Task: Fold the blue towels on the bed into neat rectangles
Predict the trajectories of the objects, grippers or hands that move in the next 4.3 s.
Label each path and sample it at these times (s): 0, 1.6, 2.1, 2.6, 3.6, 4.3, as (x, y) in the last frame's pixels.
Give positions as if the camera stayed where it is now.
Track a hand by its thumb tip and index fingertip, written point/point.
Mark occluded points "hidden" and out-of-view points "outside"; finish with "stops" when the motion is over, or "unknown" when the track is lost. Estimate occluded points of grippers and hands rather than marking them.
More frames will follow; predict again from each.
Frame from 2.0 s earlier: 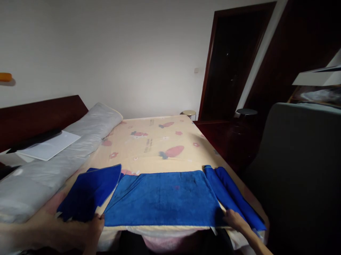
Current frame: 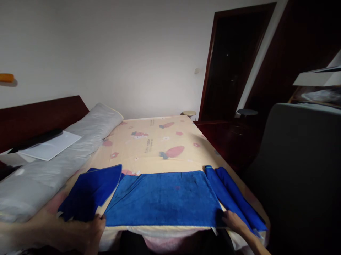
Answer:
right hand: (225, 217)/(224, 220) (222, 215)/(222, 219) (222, 216)/(222, 218) (222, 216)/(222, 219) (191, 203)/(188, 193) (190, 188)/(190, 180)

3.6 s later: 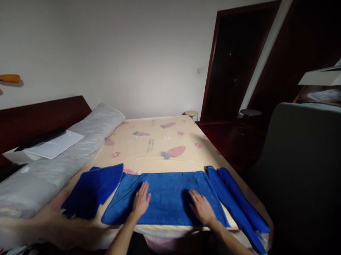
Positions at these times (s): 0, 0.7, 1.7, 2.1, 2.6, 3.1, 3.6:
blue towel: (166, 199) (164, 197) (164, 192) (164, 193) (164, 191) (164, 194) (166, 193)
left hand: (148, 193)/(147, 185) (138, 192)/(138, 185) (122, 176)/(122, 177) (123, 179)/(124, 176) (137, 172)/(138, 168) (134, 183)/(132, 177) (160, 194)/(161, 184)
right hand: (191, 203)/(189, 193) (190, 188)/(191, 181) (186, 183)/(187, 175) (200, 180)/(201, 174) (188, 180)/(188, 173) (190, 181)/(191, 174) (163, 194)/(160, 184)

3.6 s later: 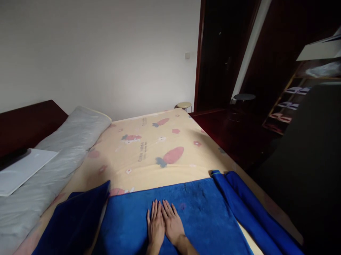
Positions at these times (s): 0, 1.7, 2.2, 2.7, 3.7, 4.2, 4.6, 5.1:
blue towel: (168, 220) (169, 228) (169, 226) (167, 225) (167, 219) (165, 221) (166, 229) outside
left hand: (160, 215)/(160, 201) outside/(97, 243) (120, 230)/(123, 219) (158, 194)/(157, 189) (164, 189)/(162, 187) (163, 185)/(161, 185) unknown
right hand: (164, 217)/(159, 204) (177, 252)/(171, 253) outside (189, 239)/(184, 233) (186, 227)/(183, 221) unknown

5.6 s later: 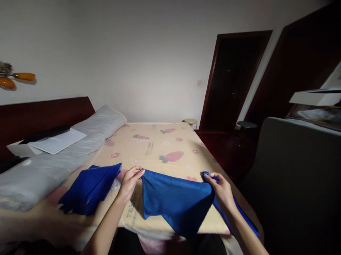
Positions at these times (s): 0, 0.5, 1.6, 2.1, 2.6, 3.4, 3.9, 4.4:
blue towel: (177, 200) (173, 190) (172, 193) (168, 203) (171, 168) (170, 197) stops
left hand: (146, 171)/(143, 171) (142, 169)/(139, 169) (139, 176)/(136, 175) (139, 176)/(136, 176) (138, 169)/(136, 167) (143, 225)/(142, 223) (142, 224)/(143, 223) (144, 227)/(142, 222)
right hand: (205, 175)/(210, 177) (208, 176)/(208, 171) (209, 176)/(209, 178) (207, 177)/(206, 181) (207, 176)/(205, 176) (198, 215)/(198, 217) (201, 221)/(199, 222) (200, 222)/(199, 223)

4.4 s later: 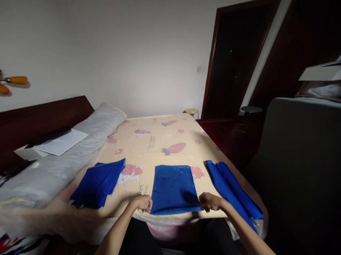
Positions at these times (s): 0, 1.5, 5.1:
right hand: (204, 209)/(204, 210) (205, 211)/(204, 213) (207, 221)/(207, 216)

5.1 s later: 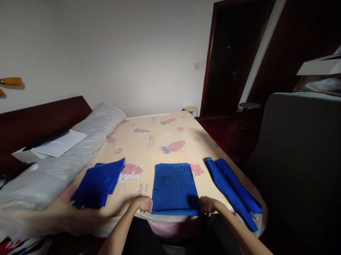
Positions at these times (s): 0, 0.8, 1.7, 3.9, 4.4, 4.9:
left hand: (151, 215)/(150, 212) (153, 190)/(153, 191) (155, 205)/(151, 205) (153, 213)/(155, 207) stops
right hand: (207, 217)/(207, 213) (194, 189)/(195, 191) (203, 205)/(202, 207) (201, 212)/(195, 204) stops

